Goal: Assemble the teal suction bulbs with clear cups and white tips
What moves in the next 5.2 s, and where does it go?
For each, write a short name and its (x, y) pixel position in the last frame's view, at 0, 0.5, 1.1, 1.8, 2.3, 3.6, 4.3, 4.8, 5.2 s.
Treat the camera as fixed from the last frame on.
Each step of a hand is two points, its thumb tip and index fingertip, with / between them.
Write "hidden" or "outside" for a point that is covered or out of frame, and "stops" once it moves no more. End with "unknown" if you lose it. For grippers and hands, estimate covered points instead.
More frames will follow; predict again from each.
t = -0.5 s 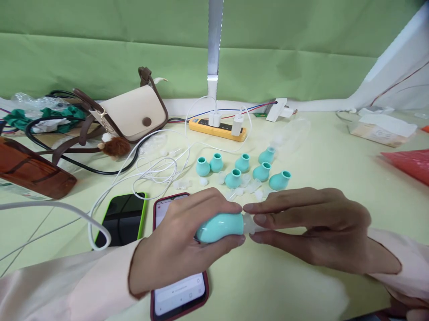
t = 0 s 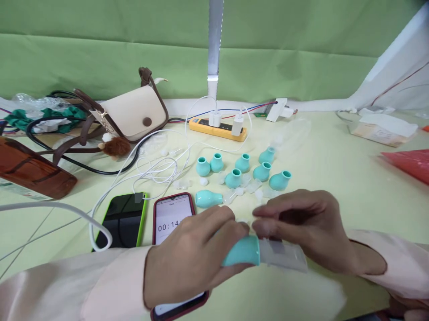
teal suction bulb: (239, 251) (223, 240) (222, 239) (229, 234) (233, 238) (197, 209) (207, 223) (209, 236) (209, 242)
clear plastic cup: (282, 254) (267, 236) (264, 242) (264, 228) (259, 227) (228, 182) (244, 216) (245, 227) (246, 233)
white silicone tip: (242, 223) (242, 223) (242, 223) (242, 223) (242, 223) (242, 223) (279, 206) (266, 226) (259, 227)
left hand: (252, 253)/(249, 238) (249, 257)/(241, 249) (250, 263)/(238, 259) (246, 247)/(238, 228) (252, 244)/(237, 228) (227, 194)/(229, 206) (241, 227)/(237, 231) (239, 236)/(236, 238) unknown
right hand: (252, 218)/(250, 213) (293, 258)/(278, 240) (279, 270)/(280, 254) (272, 235)/(286, 251) (259, 207)/(274, 238) (251, 223)/(247, 211) (285, 215)/(290, 210) (289, 232)/(282, 243) (284, 238)/(270, 245)

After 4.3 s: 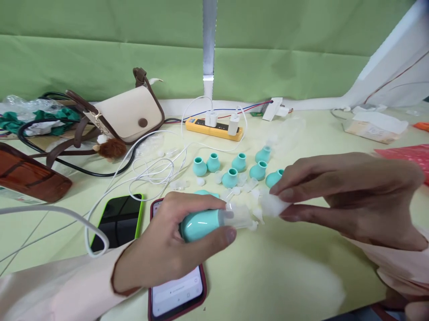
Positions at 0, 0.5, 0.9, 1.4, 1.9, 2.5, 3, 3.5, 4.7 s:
teal suction bulb: (202, 224) (204, 236) (204, 243) (204, 253) (209, 238) (207, 243) (260, 225) (303, 161) (283, 160)
teal suction bulb: (205, 193) (205, 193) (205, 193) (205, 193) (205, 193) (205, 193) (205, 193) (205, 193) (209, 180)
clear plastic cup: (238, 216) (239, 227) (240, 233) (241, 243) (246, 234) (246, 240) (295, 208) (317, 147) (293, 146)
white silicone tip: (271, 205) (260, 225) (253, 227) (262, 243) (271, 227) (271, 235) (315, 203) (324, 138) (299, 135)
left hand: (235, 227)/(231, 231) (233, 236)/(231, 238) unknown
right hand: (277, 214)/(281, 209) (281, 230)/(274, 241) (277, 237)/(263, 244) (287, 263)/(284, 271) (280, 244)/(275, 225) (286, 258)/(281, 243) (331, 202)/(338, 207) (331, 134)/(342, 131) (306, 127)/(310, 128)

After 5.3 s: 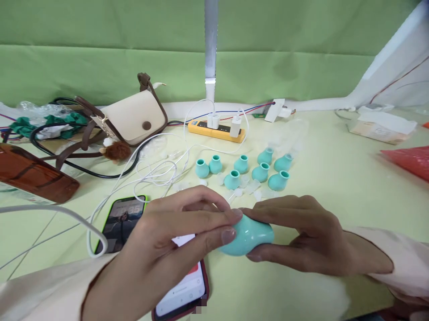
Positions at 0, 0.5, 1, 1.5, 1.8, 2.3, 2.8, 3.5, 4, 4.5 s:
teal suction bulb: (247, 235) (246, 231) (247, 246) (249, 238) (246, 242) (244, 234) (250, 249) (253, 222) (247, 212) (240, 222)
left hand: (226, 232)/(259, 231) (207, 232)/(244, 216) (203, 236)/(220, 249) (202, 238)/(224, 236) (201, 232)/(225, 241) (197, 234)/(215, 236) (206, 239)/(222, 247) (183, 202)/(187, 200) (188, 222)/(196, 216) (227, 248)/(243, 208)
right hand: (253, 258)/(241, 221) (264, 245)/(243, 210) (261, 268)/(238, 219) (263, 261)/(241, 211) (261, 261)/(232, 225) (261, 256)/(239, 213) (266, 268)/(243, 247) (266, 244)/(251, 201) (255, 229)/(244, 197) (250, 238)/(241, 203)

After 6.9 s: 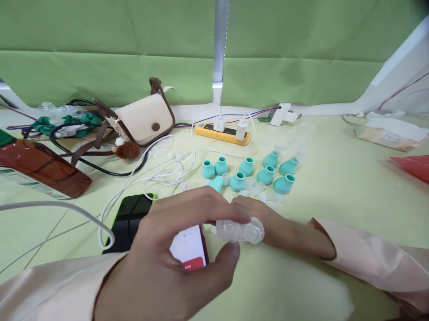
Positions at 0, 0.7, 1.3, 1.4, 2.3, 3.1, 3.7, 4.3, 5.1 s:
clear plastic cup: (240, 230) (245, 229) (245, 230) (244, 231) (244, 233) (251, 245) (248, 248) (239, 244) (239, 246)
left hand: (224, 242)/(253, 223) (238, 240)/(261, 221) (238, 243)/(269, 228) (241, 241)/(271, 224) (259, 257)/(253, 230) (254, 265)/(267, 249) (254, 273)/(257, 247) (253, 263)/(252, 246) (243, 256)/(249, 209)
right hand: (235, 215)/(238, 225) (270, 239)/(261, 234) (270, 239)/(259, 234) (264, 243)/(255, 233) (263, 251)/(258, 241) (266, 262)/(262, 229) (267, 275)/(265, 243) (255, 260)/(246, 238) (251, 257)/(226, 244)

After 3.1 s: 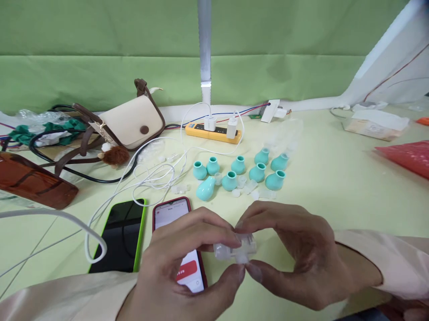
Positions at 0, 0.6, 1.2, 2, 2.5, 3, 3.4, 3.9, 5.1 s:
teal suction bulb: (206, 189) (206, 189) (206, 189) (206, 189) (206, 189) (205, 187) (200, 199) hidden (204, 240)
clear plastic cup: (235, 249) (232, 253) (224, 248) (226, 249) (244, 186) (242, 196) (245, 199) (243, 218) (243, 230)
left hand: (240, 268)/(250, 253) (240, 277)/(240, 251) (239, 267)/(237, 249) (231, 259)/(235, 211) (205, 198)/(215, 175) (206, 200)/(209, 193) (200, 209)/(211, 193) (224, 232)/(223, 210) (231, 244)/(227, 227)
right hand: (251, 265)/(242, 234) (252, 279)/(244, 249) (242, 264)/(229, 242) (239, 259)/(213, 248) (249, 202)/(231, 170) (250, 205)/(232, 188) (250, 211)/(245, 194) (250, 229)/(243, 210) (243, 243)/(233, 224)

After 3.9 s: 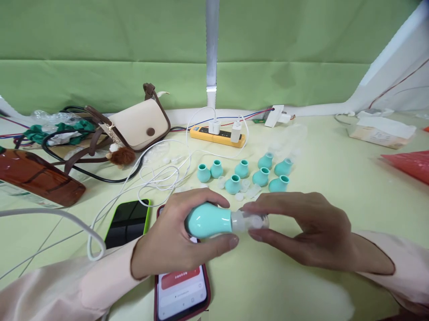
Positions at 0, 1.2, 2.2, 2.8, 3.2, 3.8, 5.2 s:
teal suction bulb: (208, 220) (217, 237) (202, 204) (203, 210) (203, 211) (206, 217) (207, 237)
clear plastic cup: (249, 221) (249, 233) (213, 180) (225, 193) (226, 193) (230, 201) (234, 230)
left hand: (229, 235)/(229, 213) (236, 247)/(232, 230) (213, 196)/(220, 191) (224, 206)/(227, 202) (224, 208)/(229, 207) (224, 217)/(229, 202) (240, 242)/(241, 239)
right hand: (256, 233)/(249, 213) (248, 246)/(239, 226) (256, 207)/(244, 206) (253, 203)/(257, 207) (251, 198)/(255, 203) (248, 193)/(256, 203) (269, 230)/(264, 224)

